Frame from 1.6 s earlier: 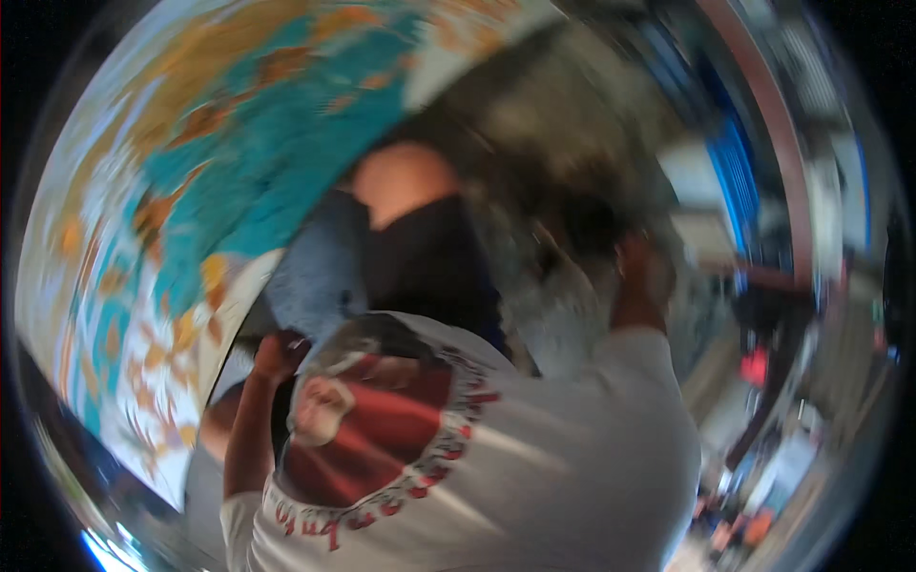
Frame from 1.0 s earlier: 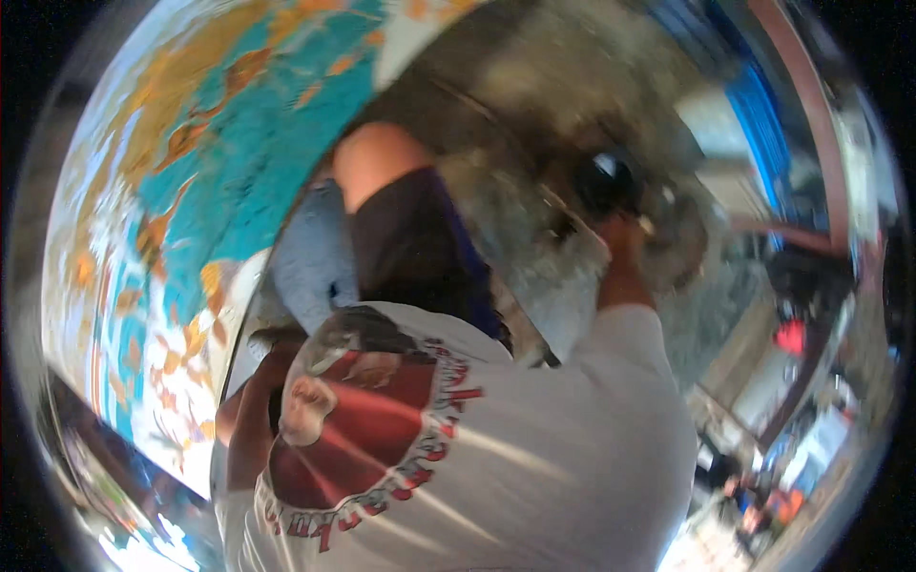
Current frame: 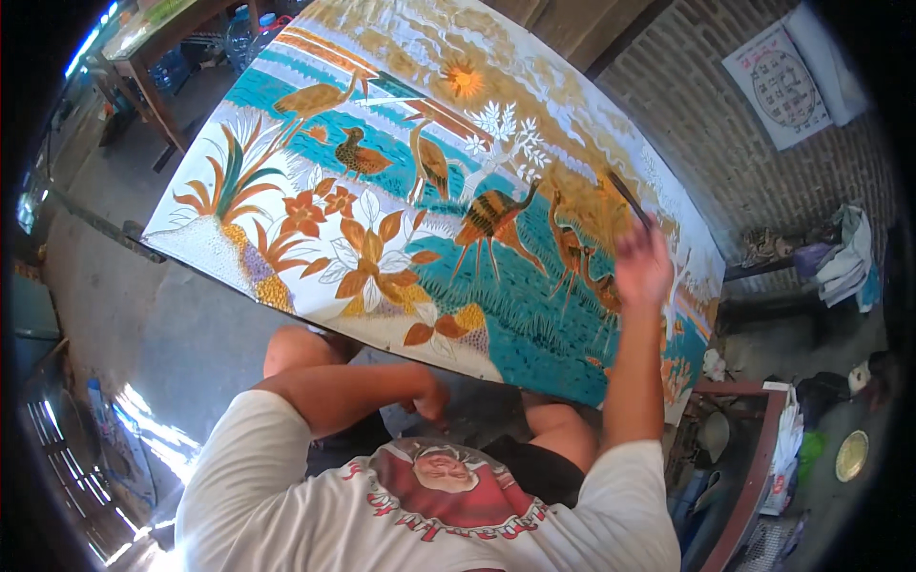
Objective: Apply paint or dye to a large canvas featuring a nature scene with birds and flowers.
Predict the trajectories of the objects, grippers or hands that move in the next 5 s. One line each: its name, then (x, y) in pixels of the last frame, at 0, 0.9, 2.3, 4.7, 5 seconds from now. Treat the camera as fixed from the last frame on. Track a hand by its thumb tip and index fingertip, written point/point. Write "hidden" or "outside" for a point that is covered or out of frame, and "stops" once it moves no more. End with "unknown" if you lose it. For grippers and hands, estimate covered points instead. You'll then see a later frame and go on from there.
dark-handled paintbrush: (630, 200) (505, 82) (505, 87) hidden (623, 516)
left hand: (450, 430)/(425, 412) (458, 430)/(454, 410) (452, 424)/(452, 410) (343, 392)/(337, 366) (417, 408)/(383, 397)
right hand: (662, 234)/(653, 218) (519, 85)/(513, 83) (522, 90)/(516, 88) (531, 550)/(528, 546) (621, 534)/(623, 526)

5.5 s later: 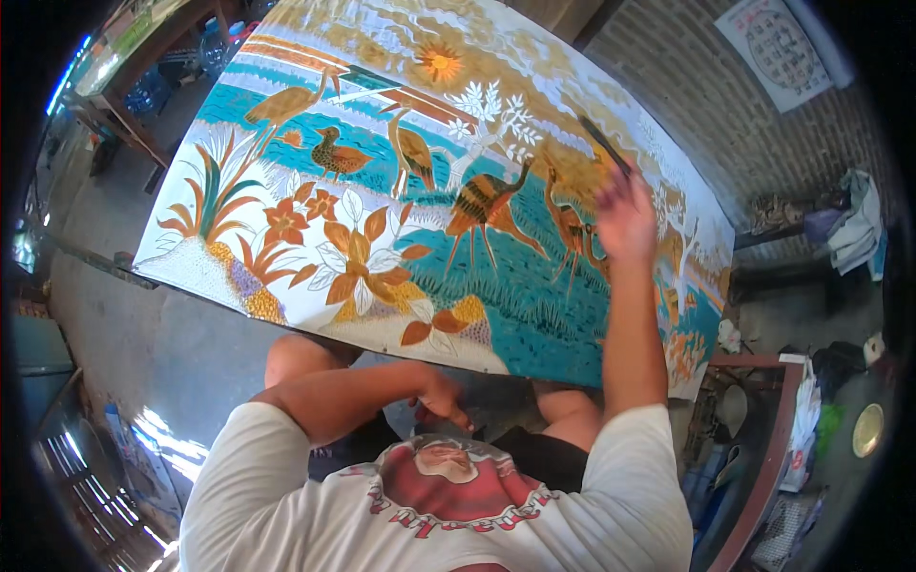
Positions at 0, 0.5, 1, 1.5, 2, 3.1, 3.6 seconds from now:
dark-handled paintbrush: (607, 147) (475, 62) (485, 67) (475, 65) (493, 76) (482, 71) (521, 187)
left hand: (472, 430)/(439, 423) (466, 424)/(451, 410) (462, 425)/(454, 414) (464, 425)/(452, 414) (463, 424)/(455, 414) (463, 425)/(455, 413) (471, 426)/(443, 413)
right hand: (643, 183)/(632, 166) (491, 62)/(485, 61) (501, 69)/(496, 66) (495, 66)/(489, 64) (506, 80)/(501, 77) (504, 70)/(498, 70) (554, 199)/(539, 190)

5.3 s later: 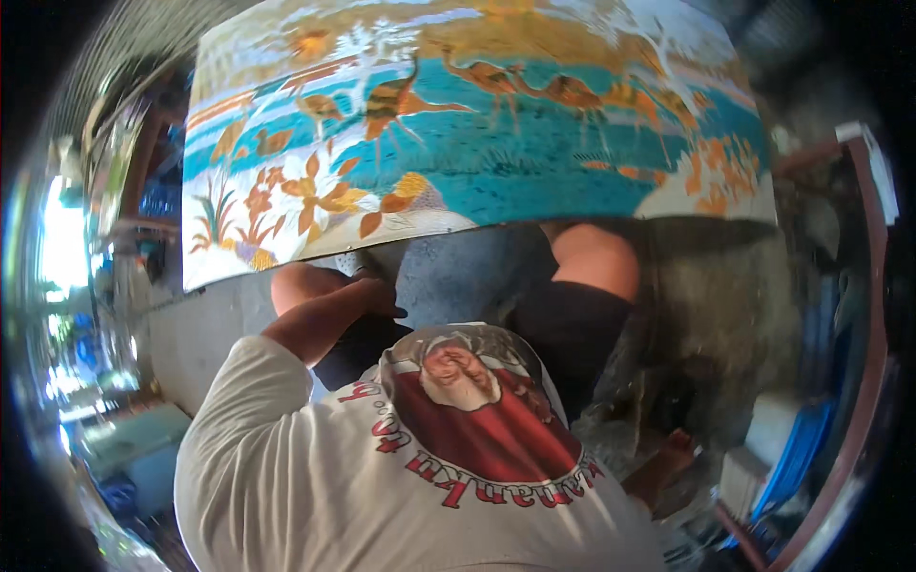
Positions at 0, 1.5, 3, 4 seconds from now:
dark-handled paintbrush: hidden (317, 32) (321, 20) (675, 192)
left hand: (411, 314)/(390, 302) (423, 286)/(423, 284) (426, 284)/(428, 284) (435, 302)/(409, 308)
right hand: (695, 444)/(691, 438) (329, 24)/(327, 25) (325, 13)/(325, 15) (705, 204)/(695, 202)

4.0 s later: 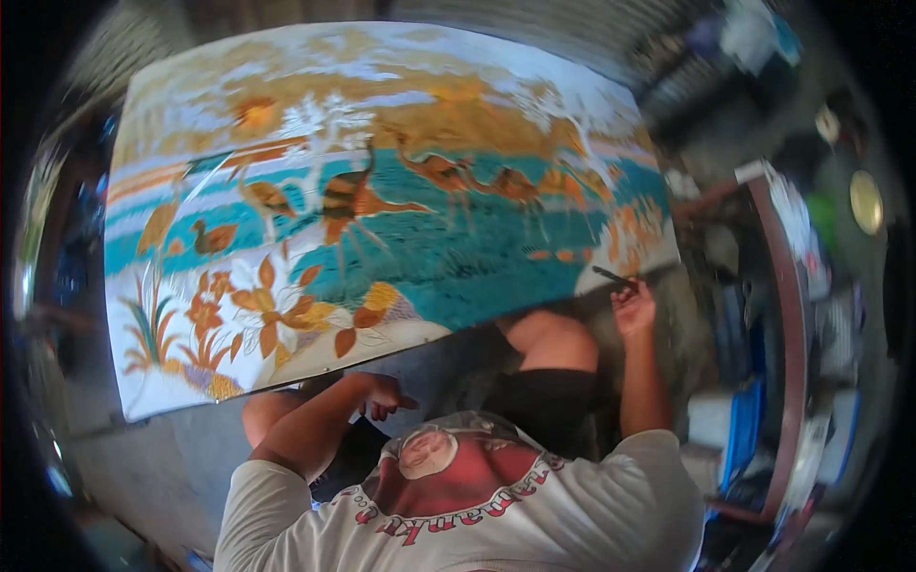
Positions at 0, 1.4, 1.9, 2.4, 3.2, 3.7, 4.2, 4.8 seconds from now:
dark-handled paintbrush: (615, 277) (649, 432) (613, 185) (298, 106) (276, 103) (275, 104) (279, 106) (272, 95)
left hand: (416, 410)/(388, 419) (366, 422)/(343, 410) (402, 390)/(376, 403) (430, 395)/(408, 396) (410, 405)/(404, 392) (409, 403)/(411, 391) (412, 403)/(409, 393) (419, 402)/(410, 391)
right hand: (642, 283)/(633, 283) (656, 437)/(653, 432) (649, 214)/(635, 197) (327, 100)/(317, 100) (290, 95)/(285, 96) (291, 96)/(287, 98) (295, 93)/(293, 95) (278, 88)/(279, 89)

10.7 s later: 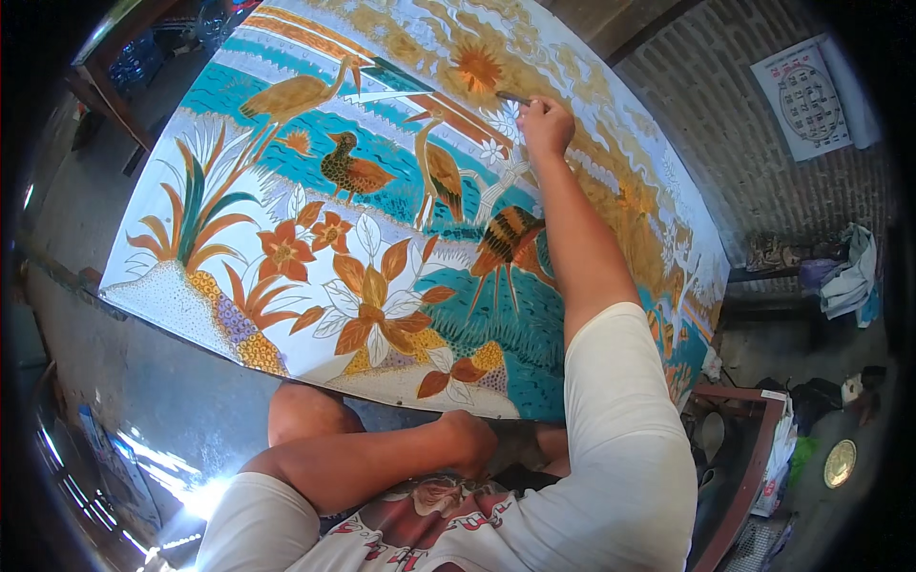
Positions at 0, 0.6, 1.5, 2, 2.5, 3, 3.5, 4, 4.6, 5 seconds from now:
dark-handled paintbrush: (518, 99) (518, 102) (605, 518) (587, 532) (570, 544) (715, 427) (541, 103) (504, 94) (496, 89) (503, 94)
left hand: (474, 474)/(467, 457) (476, 475)/(460, 455) (409, 443)/(381, 423) (338, 426)/(330, 391) (360, 438)/(340, 404) (439, 460)/(401, 442) (473, 474)/(438, 456) (475, 477)/(460, 460) stops
right hand: (533, 99)/(526, 96) (537, 107)/(531, 104) (614, 526)/(609, 520) (542, 541)/(543, 539) (570, 551)/(570, 547) (717, 448)/(717, 436) (573, 119)/(561, 110) (522, 95)/(515, 93) (516, 91)/(509, 90) (523, 95)/(514, 95)

